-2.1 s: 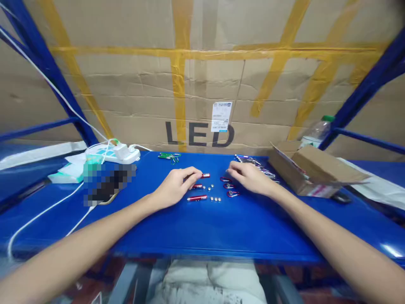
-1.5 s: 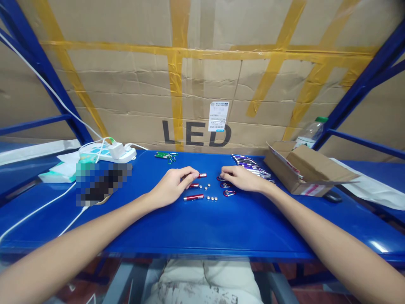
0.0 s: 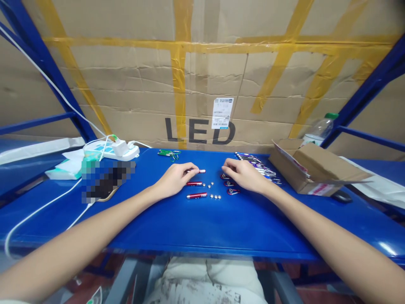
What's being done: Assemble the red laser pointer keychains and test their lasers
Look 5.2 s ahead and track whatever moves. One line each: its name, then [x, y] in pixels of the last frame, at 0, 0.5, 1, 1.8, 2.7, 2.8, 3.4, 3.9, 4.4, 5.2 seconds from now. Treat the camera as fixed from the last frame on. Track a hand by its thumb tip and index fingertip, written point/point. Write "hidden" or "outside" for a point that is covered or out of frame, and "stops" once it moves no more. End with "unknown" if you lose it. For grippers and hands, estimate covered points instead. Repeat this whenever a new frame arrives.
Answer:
right hand: [223, 167]/[226, 174] [221, 169]/[219, 175] [221, 169]/[219, 175] [221, 172]/[215, 174] [223, 181]/[204, 182] [223, 181]/[205, 182] [215, 179]/[206, 182] [214, 180]/[210, 183] [212, 177]/[209, 182] [211, 177]/[208, 182]

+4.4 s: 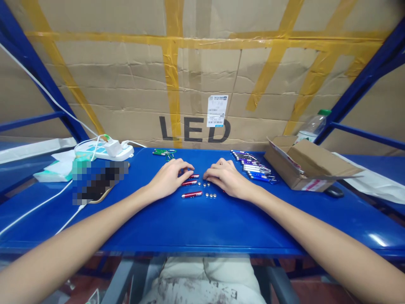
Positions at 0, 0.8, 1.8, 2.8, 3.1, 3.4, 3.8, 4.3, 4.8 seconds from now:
red laser pointer body: [192, 195] [192, 195] [192, 195] [194, 192] [196, 186] [197, 185] [198, 186] [196, 183] [195, 183]
left hand: [193, 171]/[194, 170] [194, 171]/[196, 171] [198, 199]/[194, 177] [200, 197]/[199, 195] [200, 185]/[199, 182] [199, 185]/[199, 181] [199, 185]/[200, 182] [196, 183]/[198, 180] [196, 184]/[200, 181]
right hand: [207, 176]/[204, 181] [206, 175]/[203, 181] [225, 161]/[223, 163] [217, 168]/[218, 172] [216, 170]/[216, 174] [215, 172]/[214, 174] [213, 174]/[213, 176] [211, 179]/[211, 181] [210, 183]/[210, 185]

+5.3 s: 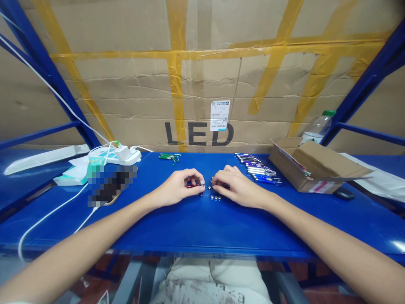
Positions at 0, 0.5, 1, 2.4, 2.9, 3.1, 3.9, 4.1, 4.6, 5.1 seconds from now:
silver button battery: [212, 198] [212, 198] [212, 196] [212, 193] hidden hidden hidden hidden [213, 184] [209, 190]
left hand: [205, 189]/[203, 184] [206, 188]/[202, 184] [205, 189]/[204, 184] [205, 190]/[204, 186] [205, 189]/[205, 186] [204, 188]/[206, 185] [205, 190]/[208, 189] [206, 191]/[209, 189] [206, 195]/[206, 190] [208, 198]/[208, 196]
right hand: [214, 187]/[215, 189] [213, 188]/[215, 191] [212, 200]/[214, 196] [214, 195]/[216, 197] [215, 186]/[216, 190] [216, 182]/[216, 185] [217, 178]/[214, 178] [216, 178]/[217, 179] [215, 181]/[212, 173] [210, 191]/[209, 188]

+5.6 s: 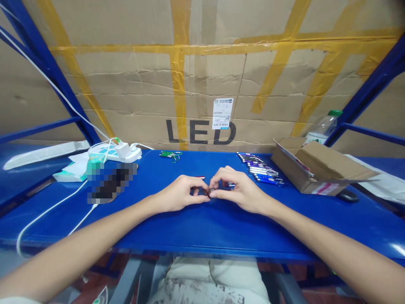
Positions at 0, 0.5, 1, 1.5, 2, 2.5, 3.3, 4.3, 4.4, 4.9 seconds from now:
red laser pointer body: [206, 193] [206, 193] [207, 192] [208, 187] [205, 181] [205, 181] [205, 181] [206, 188] stops
silver button battery: [219, 194] [219, 194] [219, 194] [219, 194] hidden hidden [215, 196] [212, 188] stops
left hand: [211, 200]/[209, 198] [211, 200]/[208, 197] [211, 198]/[210, 195] [208, 193]/[211, 188] [205, 185]/[207, 181] [205, 186]/[208, 181] [205, 186]/[207, 182] [207, 192]/[210, 189] stops
right hand: [209, 194]/[213, 191] [210, 193]/[209, 192] [212, 191]/[213, 189] [219, 179]/[218, 183] [219, 195]/[217, 196] [218, 195]/[215, 197] [215, 200]/[216, 200] [216, 188]/[210, 181] stops

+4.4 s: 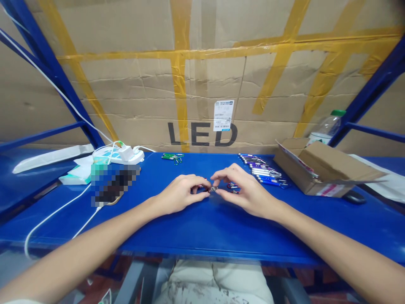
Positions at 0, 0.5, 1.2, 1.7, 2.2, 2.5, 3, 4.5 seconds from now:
red laser pointer body: [208, 190] [208, 191] [206, 184] [207, 183] [207, 182] [207, 182] [207, 182] [208, 191]
silver button battery: hidden hidden hidden hidden hidden hidden [217, 197] [213, 190]
left hand: [209, 194]/[211, 191] [209, 195]/[213, 190] [206, 187]/[209, 183] [206, 187]/[209, 184] [205, 186]/[208, 181] [205, 187]/[209, 182] [207, 187]/[210, 183] [211, 196]/[213, 193]
right hand: [218, 190]/[211, 182] [217, 190]/[210, 180] [225, 197]/[223, 198] [221, 197]/[218, 202] [225, 195]/[215, 202] [223, 195]/[216, 203] [219, 201]/[219, 199] [217, 191]/[211, 184]

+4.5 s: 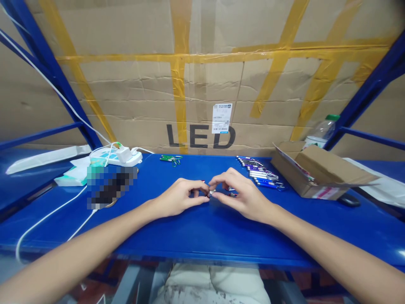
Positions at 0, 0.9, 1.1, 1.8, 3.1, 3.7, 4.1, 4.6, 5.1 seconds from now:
red laser pointer body: [206, 193] [206, 187] [204, 188] [204, 192] [203, 188] [199, 189] [203, 189] [205, 188] [203, 185]
red end cap with keychain clip: hidden hidden hidden [232, 195] [216, 187] [215, 188] [214, 188] [214, 187] [215, 184]
left hand: [208, 199]/[211, 195] [208, 192]/[209, 180] [208, 192]/[205, 182] [208, 193]/[207, 184] [207, 189]/[209, 190] [207, 190]/[207, 189] [206, 191]/[203, 190] [205, 190]/[208, 188] [206, 187]/[208, 186]
right hand: [214, 194]/[209, 187] [229, 192]/[231, 194] [231, 193]/[231, 195] [225, 180]/[221, 179] [217, 187]/[216, 189] [215, 187]/[216, 190] [211, 187]/[214, 191] [212, 188]/[217, 192] [217, 188]/[213, 190]

